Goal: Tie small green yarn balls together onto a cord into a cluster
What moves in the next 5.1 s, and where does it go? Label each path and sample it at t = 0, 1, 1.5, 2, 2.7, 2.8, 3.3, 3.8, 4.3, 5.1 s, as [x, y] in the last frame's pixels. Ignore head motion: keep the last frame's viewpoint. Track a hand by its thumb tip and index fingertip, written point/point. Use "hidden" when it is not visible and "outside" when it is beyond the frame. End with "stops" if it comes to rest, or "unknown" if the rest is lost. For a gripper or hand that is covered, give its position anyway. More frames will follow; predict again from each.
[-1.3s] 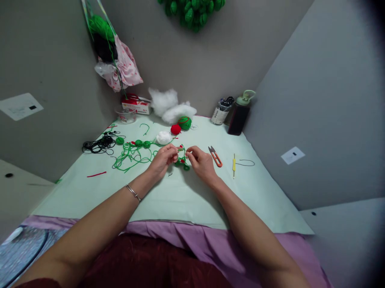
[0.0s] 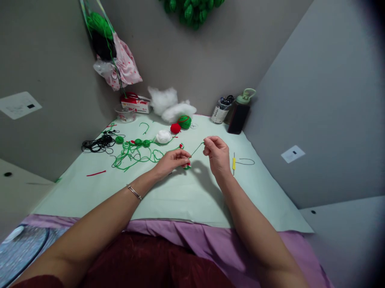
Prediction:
green crocheted ball ornament with red and green charm: [185, 164] [182, 152] [181, 151] [178, 154] [183, 163] [182, 163] [181, 159] stops
thin metal yarn needle: [204, 142] hidden hidden hidden [193, 147] [192, 149] hidden hidden hidden [187, 152]
left hand: [191, 161]/[190, 157] [183, 151]/[185, 148] [180, 150]/[184, 146] [180, 147]/[181, 151] [190, 157]/[189, 159] [189, 155]/[189, 158] [186, 152]/[188, 153] stops
right hand: [204, 139]/[206, 142] [196, 145]/[196, 146] [190, 151]/[193, 153] [191, 151]/[194, 152] [192, 149]/[195, 151] [191, 150]/[194, 152] [193, 148]/[195, 149] [190, 149]/[194, 151] [189, 150]/[193, 152] [189, 151]/[192, 154]

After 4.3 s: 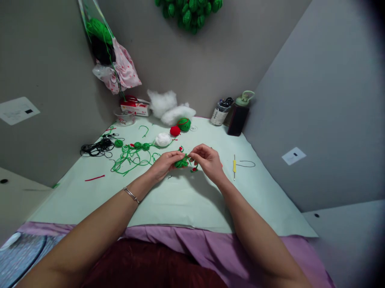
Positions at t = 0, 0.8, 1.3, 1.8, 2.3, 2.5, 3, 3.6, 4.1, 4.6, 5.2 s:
right hand: [189, 154]/[193, 156] [189, 154]/[192, 158] [188, 155]/[192, 158] [189, 155]/[193, 158] [188, 156]/[193, 159] [189, 156]/[192, 159] [188, 155]/[193, 159] [188, 156]/[192, 160] [187, 156]/[190, 160] [186, 154]/[189, 159] [228, 122]/[240, 123]

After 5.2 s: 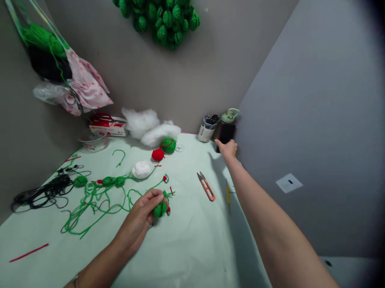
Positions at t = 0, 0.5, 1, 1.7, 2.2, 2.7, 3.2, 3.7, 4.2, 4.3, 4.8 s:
green crocheted ball ornament with red and green charm: [161, 208] [163, 212] [165, 216] [168, 216] [166, 215] [155, 210] [157, 221] [165, 227] [164, 231] [162, 232] [164, 210]
thin metal yarn needle: hidden hidden hidden hidden hidden hidden hidden hidden hidden [188, 191] [186, 180]
left hand: [165, 193]/[162, 196] [169, 196]/[166, 204] [173, 202]/[169, 207] [174, 202]/[171, 207] [171, 204]/[169, 206] [163, 195]/[160, 193] [170, 207]/[166, 203] [174, 217]/[170, 211] [177, 223]/[173, 222] [175, 217]/[173, 219] [170, 205]/[169, 201]
right hand: [216, 140]/[227, 140] [217, 140]/[232, 139] [217, 143]/[229, 141] [218, 143]/[234, 139] [176, 184]/[176, 184] [157, 208]/[162, 207] [166, 208]/[163, 205] [184, 186]/[185, 185] [186, 188]/[189, 189] [187, 187]/[189, 187] [189, 190]/[190, 181]

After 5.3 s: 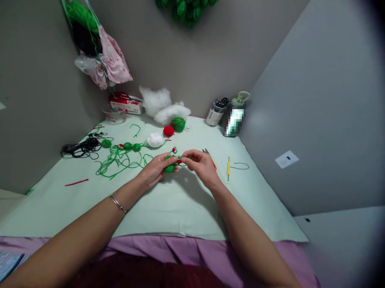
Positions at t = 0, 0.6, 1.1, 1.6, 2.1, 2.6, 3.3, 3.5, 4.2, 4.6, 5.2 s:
green crocheted ball ornament with red and green charm: [170, 166] [171, 170] [168, 167] [168, 169] [173, 175] [170, 171] [169, 175] [169, 175] [170, 172] [168, 165] [169, 166]
thin metal yarn needle: [181, 156] [184, 153] [192, 146] [195, 144] [201, 141] [183, 156] hidden hidden [189, 154] [181, 161] [181, 161]
left hand: [180, 158]/[174, 162] [184, 162]/[179, 164] [178, 156]/[175, 158] [180, 158]/[176, 161] [185, 167]/[182, 168] [182, 160]/[178, 165] [183, 167]/[181, 168] [183, 168]/[180, 168] [182, 164]/[184, 159] [176, 153]/[176, 154] [176, 154]/[176, 155]
right hand: [181, 158]/[183, 158] [186, 152]/[184, 153] [189, 150]/[190, 150] [194, 148]/[194, 147] [199, 146]/[199, 145] [183, 160]/[185, 160] [188, 163]/[186, 161] [190, 164]/[186, 161] [190, 156]/[189, 153] [182, 161]/[183, 162] [182, 163]/[182, 165]

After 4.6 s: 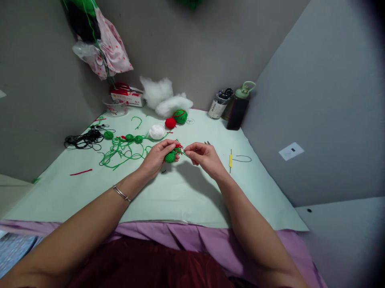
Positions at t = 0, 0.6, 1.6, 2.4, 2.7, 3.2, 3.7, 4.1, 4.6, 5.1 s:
green crocheted ball ornament with red and green charm: [171, 156] [171, 157] [172, 157] [172, 158] [172, 158] [172, 159] [173, 158] [172, 158] [178, 165] [177, 160]
left hand: [179, 144]/[179, 145] [178, 145]/[178, 146] [179, 145]/[179, 146] [181, 145]/[180, 147] [180, 144]/[179, 146] [181, 146]/[180, 147] [179, 145]/[179, 145] [179, 146]/[177, 144] [183, 152]/[179, 151] [183, 150]/[179, 149]

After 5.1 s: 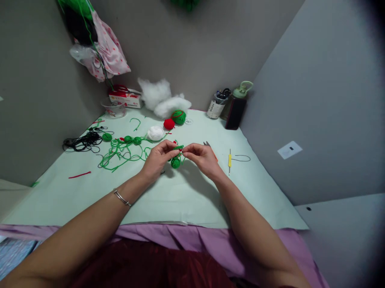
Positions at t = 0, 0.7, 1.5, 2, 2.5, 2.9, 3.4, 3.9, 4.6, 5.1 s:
green crocheted ball ornament with red and green charm: [176, 161] [175, 168] [172, 165] [173, 166] [171, 168] [172, 171] [170, 169] [170, 169] [169, 169] [171, 160]
thin metal yarn needle: hidden hidden hidden hidden hidden [188, 150] [185, 152] [190, 146] [199, 138] [187, 144]
left hand: [181, 151]/[177, 149] [187, 158]/[186, 160] [186, 154]/[182, 159] [187, 155]/[180, 160] [188, 158]/[182, 163] [189, 161]/[185, 165] [187, 155]/[183, 157] [187, 155]/[186, 156] [187, 158]/[184, 161] [182, 153]/[179, 149]
right hand: [182, 154]/[183, 154] [185, 154]/[184, 155] [185, 147]/[186, 150] [185, 146]/[187, 149] [182, 149]/[186, 152] [189, 144]/[191, 148] [185, 147]/[187, 150] [190, 142]/[191, 147] [199, 138]/[203, 145] [190, 145]/[191, 148]

